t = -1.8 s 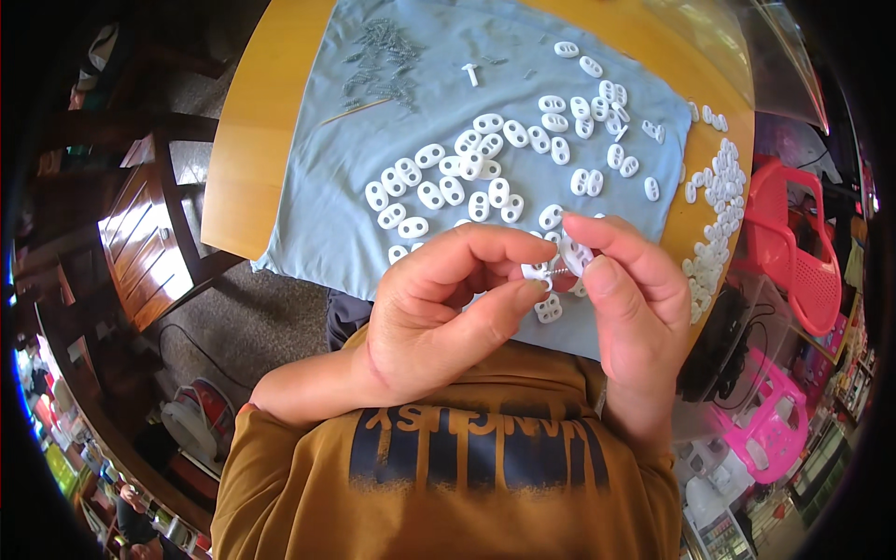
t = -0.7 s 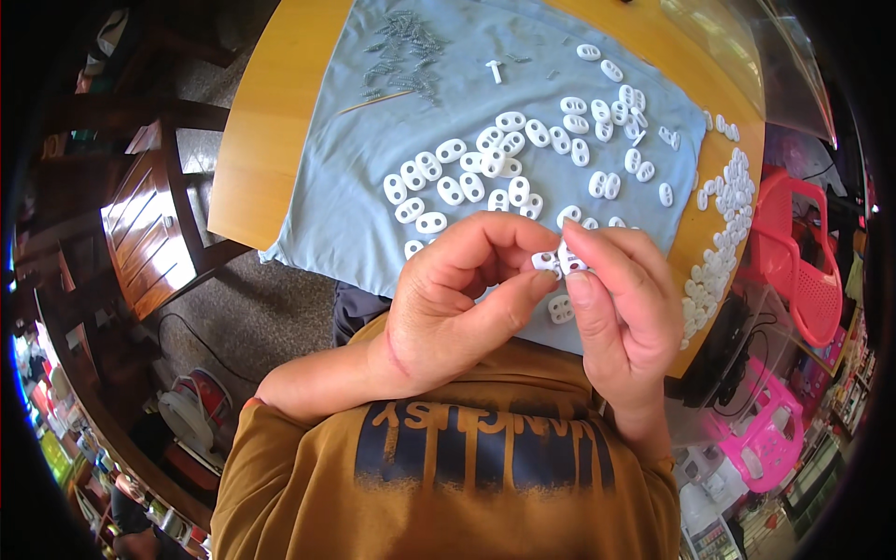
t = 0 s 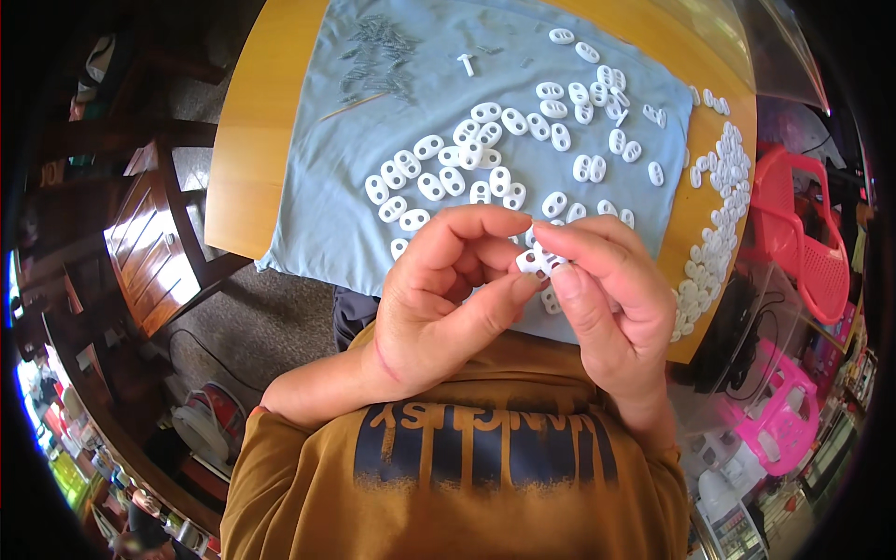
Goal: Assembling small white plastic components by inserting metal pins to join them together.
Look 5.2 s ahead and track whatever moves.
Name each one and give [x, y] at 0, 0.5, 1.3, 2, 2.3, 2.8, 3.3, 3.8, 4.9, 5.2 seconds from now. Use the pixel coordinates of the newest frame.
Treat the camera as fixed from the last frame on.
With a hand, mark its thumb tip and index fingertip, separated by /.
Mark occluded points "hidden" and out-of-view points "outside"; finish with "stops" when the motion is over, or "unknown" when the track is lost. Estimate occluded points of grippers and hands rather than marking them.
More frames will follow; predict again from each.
white oval cord-lock shell: [547, 253] [563, 263] [565, 266] [552, 284] [535, 274] hidden hidden hidden hidden hidden
white plastic cord-lock insert: [531, 263] [547, 275] [556, 281] hidden hidden hidden hidden hidden hidden hidden
white plastic cord-lock insert: [622, 118] [622, 118] [622, 118] [622, 118] [622, 118] [622, 118] [622, 118] hidden hidden [531, 287]
left hand: [524, 289]/[520, 218] [525, 293]/[540, 223] [529, 299]/[553, 233] [530, 306]/[547, 258] [507, 293]/[527, 241] unknown
right hand: [558, 272]/[546, 230] [579, 272]/[575, 248] [563, 296]/[565, 237] [558, 301]/[554, 253] [545, 294]/[553, 238] [567, 330]/[571, 292] [525, 346]/[529, 326] [515, 329]/[525, 308] [517, 330]/[523, 307] [520, 323]/[521, 309]

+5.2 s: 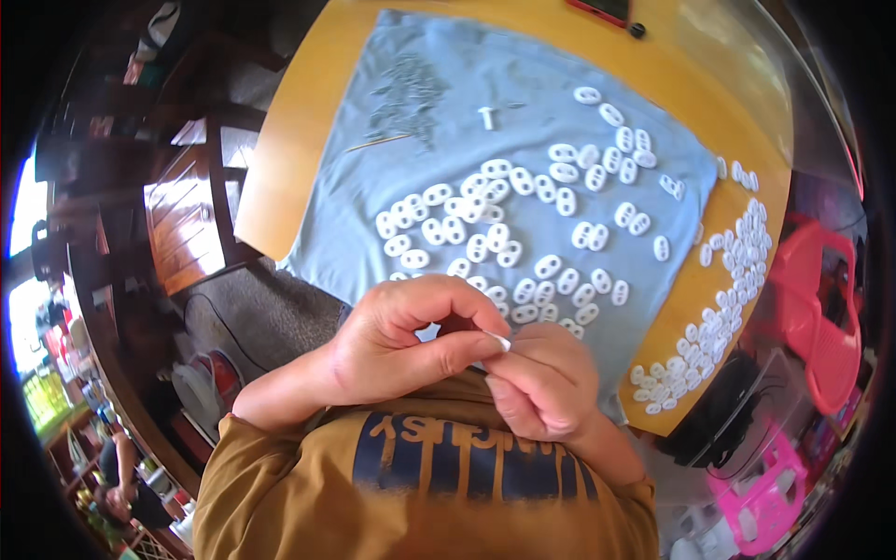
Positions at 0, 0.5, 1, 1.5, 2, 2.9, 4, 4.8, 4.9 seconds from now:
white plastic cord-lock insert: [501, 342] [454, 331] [461, 352] [438, 317] [387, 272] [397, 273] [469, 310] stops
small metal spring: hidden hidden hidden hidden [551, 120] [509, 198] [476, 314] stops
left hand: [483, 346]/[492, 333] [433, 325]/[451, 320] [444, 350]/[446, 335] [428, 326]/[438, 300] [381, 286]/[390, 258] [389, 285]/[399, 258] [457, 319]/[464, 298] stops
right hand: [490, 370]/[488, 360] [472, 353]/[471, 333] [471, 356]/[470, 345] [468, 339]/[457, 321] [573, 128]/[579, 117] [526, 196]/[530, 173] [489, 322]/[490, 290] stops

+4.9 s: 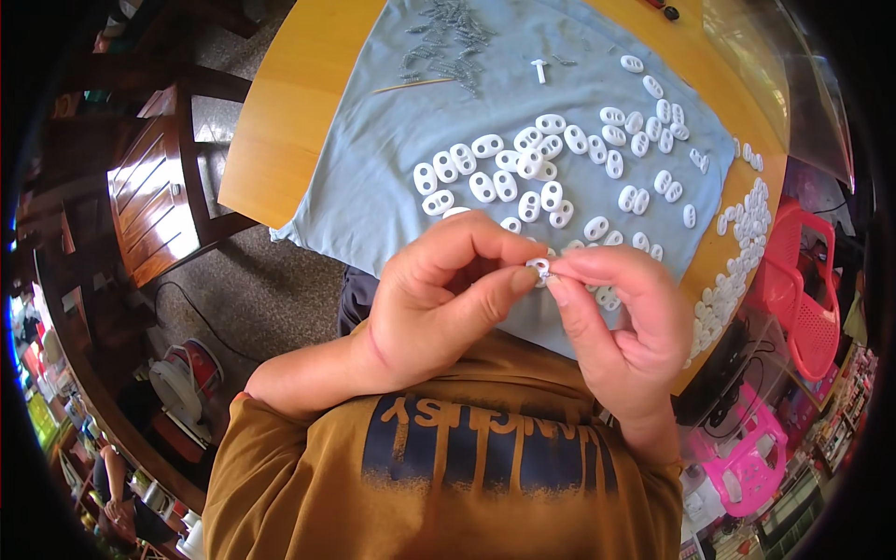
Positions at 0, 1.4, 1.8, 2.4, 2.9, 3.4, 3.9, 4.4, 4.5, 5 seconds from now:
white plastic cord-lock insert: [538, 270] [512, 240] [540, 270] [532, 267] [539, 277] [551, 282] [544, 276] [551, 281] [553, 281] [568, 292]
small metal spring: [550, 274] [532, 244] [559, 273] [551, 268] [556, 279] [569, 284] [564, 278] [568, 281] hidden hidden
white oval cord-lock shell: hidden [590, 242] [563, 261] [565, 278] [598, 264] [592, 284] [598, 277] [584, 276] [578, 280] [582, 285]
left hand: [525, 286]/[536, 257] [493, 248]/[502, 222] [526, 279]/[536, 260] [510, 269]/[524, 250] [520, 275]/[528, 260] [536, 277]/[539, 262] [531, 275]/[536, 257] [538, 285]/[548, 267] [540, 286]/[549, 266] [546, 307]/[566, 245]
right hand: [559, 280]/[575, 255] [598, 235]/[584, 204] [593, 258]/[574, 235] [580, 299]/[557, 255] [613, 268]/[590, 236] [610, 296]/[602, 257] [600, 294]/[602, 256] [586, 288]/[594, 256] [580, 290]/[587, 259] [579, 305]/[593, 250]

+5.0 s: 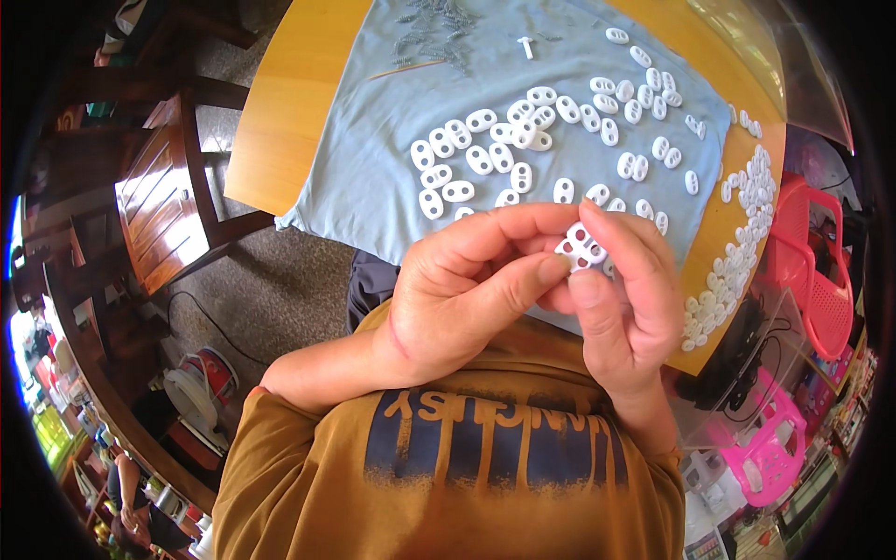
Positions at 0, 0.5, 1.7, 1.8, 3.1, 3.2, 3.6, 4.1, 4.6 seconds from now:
white oval cord-lock shell: [585, 244] [590, 254] [502, 185] [497, 172] hidden hidden hidden hidden hidden
white plastic cord-lock insert: [692, 122] [692, 122] [692, 122] [692, 122] hidden hidden [667, 228] [608, 275] [577, 285]
left hand: [550, 269]/[566, 207] [552, 281]/[574, 221] [485, 195]/[495, 164] [485, 180]/[494, 152] [666, 126]/[672, 116] [668, 122]/[674, 113] [657, 203]/[657, 217] [583, 271]/[595, 273] [559, 269]/[574, 245]
right hand: [583, 264]/[591, 204] [582, 278]/[593, 204] [632, 255]/[649, 217] [638, 263]/[651, 228] [619, 273]/[630, 257] [619, 273]/[630, 256] [660, 293]/[671, 262] [608, 291]/[626, 267] [589, 290]/[594, 269]

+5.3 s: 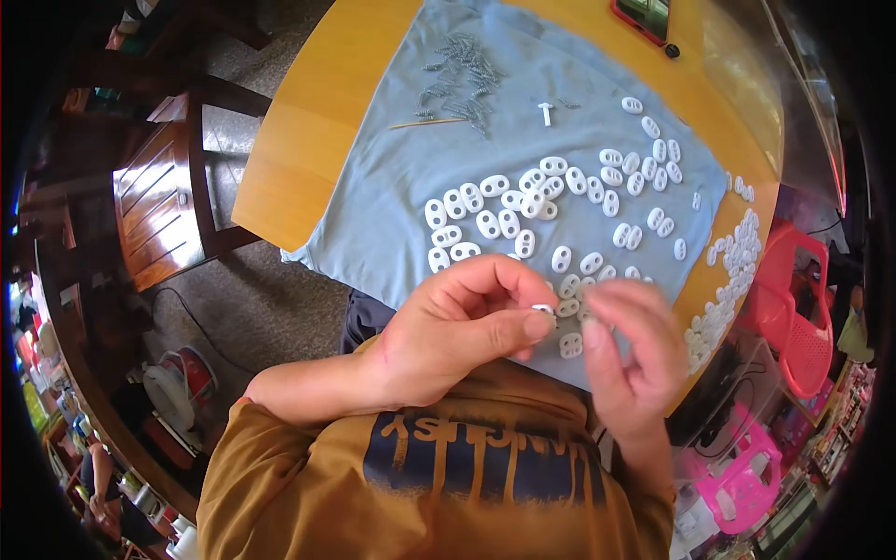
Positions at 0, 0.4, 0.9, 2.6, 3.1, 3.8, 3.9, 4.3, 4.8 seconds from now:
white plastic cord-lock insert: [543, 312] [493, 283] [495, 289] [505, 261] [499, 280] [497, 291] stops
small metal spring: [568, 106] [568, 106] [573, 105] hidden [548, 155] [534, 150] [531, 150] [662, 106] [685, 94]
left hand: [538, 323]/[545, 302] [480, 321]/[495, 305] [478, 307]/[491, 294] [478, 300]/[493, 284] [475, 308]/[490, 291] [467, 303]/[479, 293] [465, 303]/[477, 292] [463, 300]/[476, 287] [459, 304]/[468, 292]
right hand: [593, 318]/[594, 295] [607, 115]/[612, 104] [593, 116]/[599, 110] [625, 125]/[627, 128] [582, 164]/[569, 140] [555, 152]/[569, 148] [555, 149]/[570, 147] [675, 115]/[682, 117] [700, 100]/[704, 103]

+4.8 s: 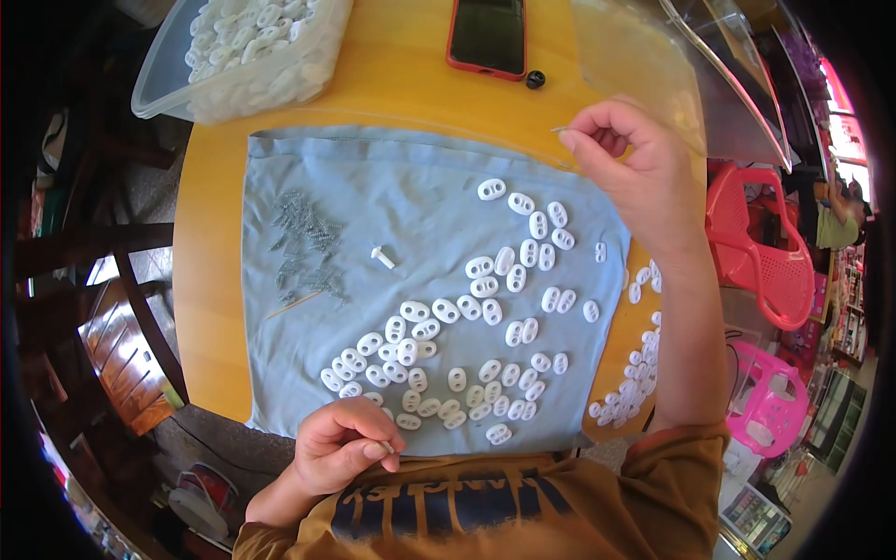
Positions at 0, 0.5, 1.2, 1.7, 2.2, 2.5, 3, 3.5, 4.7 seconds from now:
white plastic cord-lock insert: [386, 447] [383, 450] [382, 451] [377, 451] [374, 451] [372, 451] [371, 451] [370, 449] [362, 444]
small metal spring: [557, 130] [541, 95] [541, 98] [599, 113] [589, 153] [582, 156] [594, 146] hidden [572, 152]
left hand: [375, 447]/[378, 437] [370, 450]/[373, 441] [369, 450]/[375, 440] [365, 449]/[368, 440] [361, 448]/[364, 439] [357, 447]/[363, 439] [357, 446]/[360, 438] [356, 446]/[359, 439] [346, 441]/[355, 433]
right hand: [575, 136]/[581, 137] [599, 133]/[598, 125] [552, 106]/[558, 105] [619, 120]/[619, 114] [626, 144]/[624, 134] [595, 156]/[602, 161] [599, 152]/[605, 155] [599, 130]/[599, 125] [613, 183]/[592, 148]

